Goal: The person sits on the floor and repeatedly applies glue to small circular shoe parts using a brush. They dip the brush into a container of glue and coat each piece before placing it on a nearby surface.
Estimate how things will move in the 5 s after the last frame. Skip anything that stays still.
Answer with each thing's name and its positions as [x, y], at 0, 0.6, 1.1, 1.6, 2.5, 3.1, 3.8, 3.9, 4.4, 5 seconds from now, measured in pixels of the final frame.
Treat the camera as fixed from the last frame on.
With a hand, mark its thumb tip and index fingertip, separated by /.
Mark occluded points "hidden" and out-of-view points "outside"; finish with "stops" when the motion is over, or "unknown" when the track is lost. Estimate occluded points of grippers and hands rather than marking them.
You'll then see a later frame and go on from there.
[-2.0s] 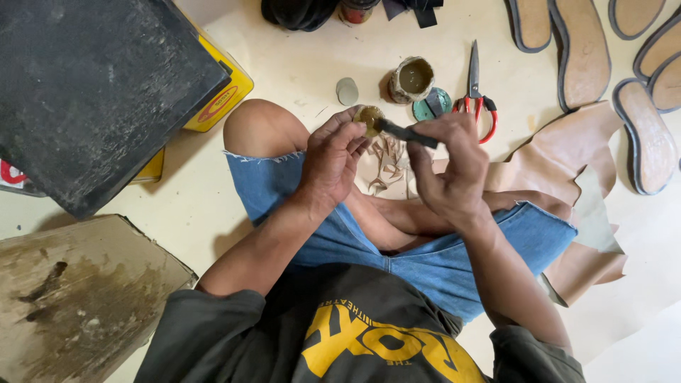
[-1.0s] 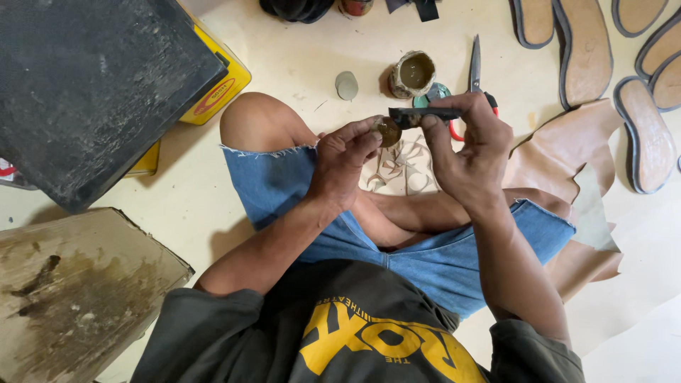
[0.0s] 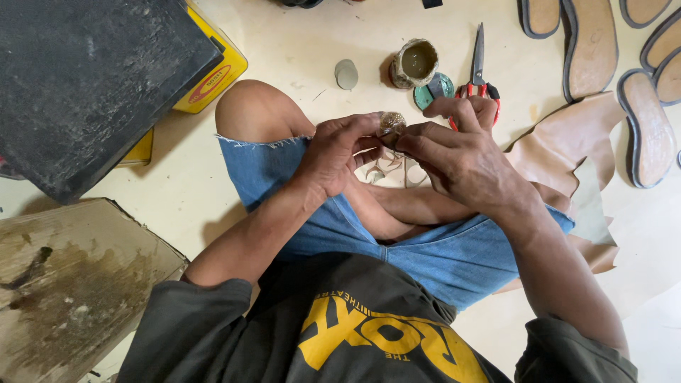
black glue brush: [398, 144] [416, 132] [508, 123] [466, 147] [470, 158] [458, 157] [456, 149] [456, 147] [456, 144] [455, 141]
small round leather disc: [392, 126] [386, 120] [302, 67] outside outside outside outside outside outside outside
left hand: [374, 118]/[384, 120] [379, 128]/[381, 119] [279, 72]/[284, 58] outside outside outside outside outside outside outside
right hand: [409, 151]/[402, 144] [423, 139]/[421, 127] [508, 138]/[515, 130] [476, 148]/[477, 146] [477, 162]/[478, 158] [470, 161]/[472, 154] [465, 150]/[466, 145] [465, 148]/[465, 143] [464, 144]/[464, 140] [463, 143]/[463, 141]

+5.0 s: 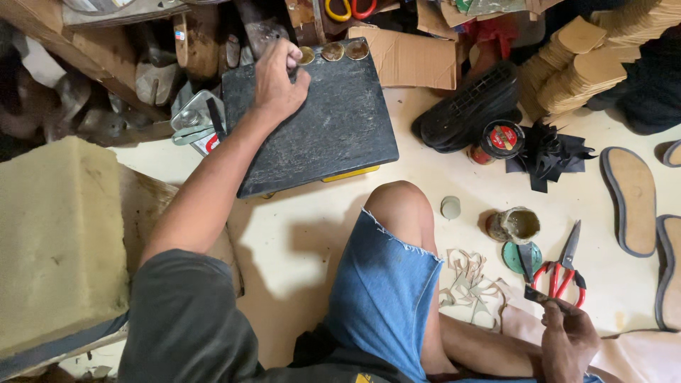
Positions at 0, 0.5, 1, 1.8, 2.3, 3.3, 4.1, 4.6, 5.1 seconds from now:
black glue brush: [543, 299] [545, 299] [554, 298] [565, 295] [599, 284] [574, 202] [511, 264] [502, 255] [536, 260]
small round leather disc: [451, 206] [451, 206] [451, 206] [451, 206] [481, 259] [444, 255] [467, 244] [471, 250] [463, 249]
left hand: [300, 71]/[299, 64] [298, 69]/[293, 40] [438, 146]/[437, 123] [455, 210]/[474, 167] [513, 260]/[518, 223] [454, 253]/[467, 238] [474, 242]/[481, 242] [472, 252]/[483, 245] [460, 252]/[474, 246]
right hand: [552, 304]/[551, 303] [554, 305]/[553, 302] [563, 304]/[564, 302] [575, 300]/[575, 296] [598, 286]/[605, 285] [569, 212]/[572, 211] [518, 268]/[517, 264] [512, 259]/[511, 255] [532, 267]/[530, 264]

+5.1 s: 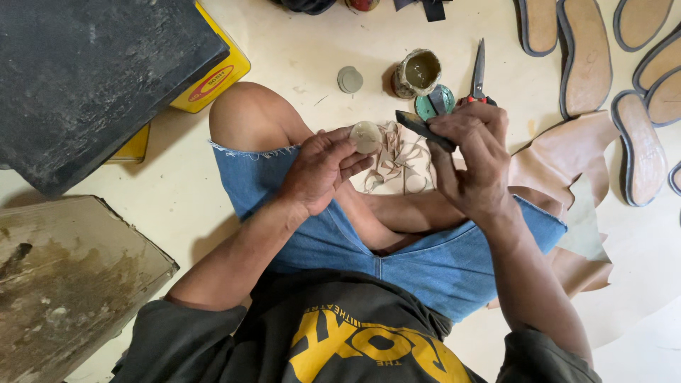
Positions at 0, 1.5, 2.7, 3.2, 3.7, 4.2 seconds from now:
black glue brush: [425, 131] [427, 132] [437, 54] [438, 105] [428, 135] [418, 133]
small round leather disc: [365, 137] [375, 139] [343, 125] [368, 119] [371, 123] [373, 118]
left hand: [358, 145]/[371, 131] [363, 141]/[378, 125] [332, 126]/[341, 111] [356, 123]/[361, 110] [360, 127]/[365, 112] [363, 125]/[370, 109]
right hand: [422, 141]/[420, 138] [429, 140]/[427, 130] [440, 63]/[443, 59] [444, 108]/[444, 100] [426, 140]/[429, 133] [420, 144]/[422, 136]

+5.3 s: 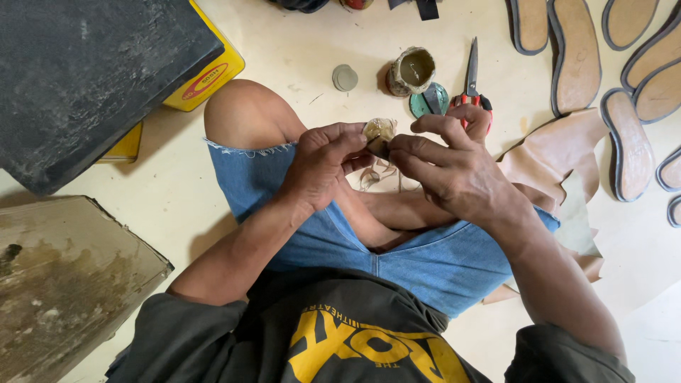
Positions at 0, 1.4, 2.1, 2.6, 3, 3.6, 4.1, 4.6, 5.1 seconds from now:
black glue brush: [387, 152] [429, 137] [393, 149] [433, 73] [439, 83] [408, 129] [427, 128] [420, 123] [409, 124]
small round leather disc: [379, 134] [367, 121] [369, 122] [348, 115] [354, 117] [377, 124] [372, 132] stops
left hand: [362, 134]/[370, 132] [359, 132]/[367, 115] [363, 128]/[370, 108] [337, 126]/[350, 107] [349, 126]/[356, 111] [373, 131]/[378, 109] [361, 143]/[370, 120] [363, 144]/[371, 130] [375, 140]/[383, 129]
right hand: [404, 164]/[400, 164] [426, 144]/[426, 132] [404, 148]/[397, 145] [433, 78]/[436, 72] [439, 90]/[440, 83] [415, 127]/[418, 121] [429, 123]/[433, 116] [429, 126]/[432, 118] [416, 123]/[419, 116]

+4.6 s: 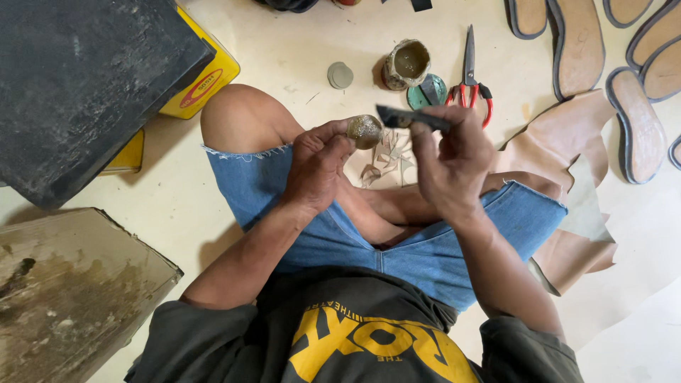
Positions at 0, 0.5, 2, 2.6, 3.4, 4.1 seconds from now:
black glue brush: [413, 119] [401, 121] [396, 153] [421, 150] [430, 156] [430, 156]
small round leather disc: [364, 131] [368, 129] [369, 130] [259, 50] outside outside
left hand: [358, 143]/[365, 129] [369, 139]/[376, 127] [355, 138]/[355, 144] [240, 64]/[247, 42] outside outside
right hand: [422, 121]/[425, 113] [408, 119]/[410, 112] [406, 162]/[406, 153] [420, 161]/[422, 151] [432, 159]/[435, 154] [434, 160]/[436, 155]

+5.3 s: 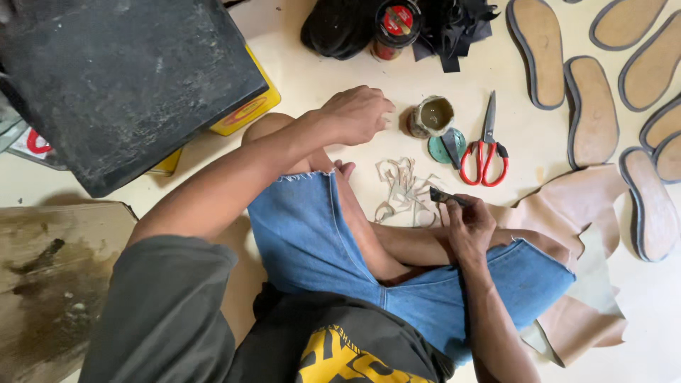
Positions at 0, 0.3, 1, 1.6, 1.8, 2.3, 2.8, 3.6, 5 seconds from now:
black glue brush: [450, 198] [452, 195] [470, 154] [451, 130] [459, 115] [448, 142] [410, 173] [419, 174] [423, 171]
small round leather disc: [369, 118] [369, 118] [374, 107] [342, 150] [355, 157] [373, 176] [375, 163] [375, 165] [382, 167]
left hand: [386, 114]/[386, 122] [357, 131]/[369, 123] [382, 139]/[372, 114] [307, 136]/[347, 148] [337, 146]/[357, 154] [372, 175]/[368, 142] [377, 165]/[375, 151] [367, 167]/[373, 155] [377, 172]/[385, 157]
right hand: [452, 201]/[456, 196] [453, 196]/[457, 192] [474, 156]/[480, 151] [454, 115]/[459, 113] [457, 124]/[462, 119] [449, 151]/[451, 145] [415, 176]/[420, 174] [427, 177]/[421, 180] [433, 170]/[435, 166]

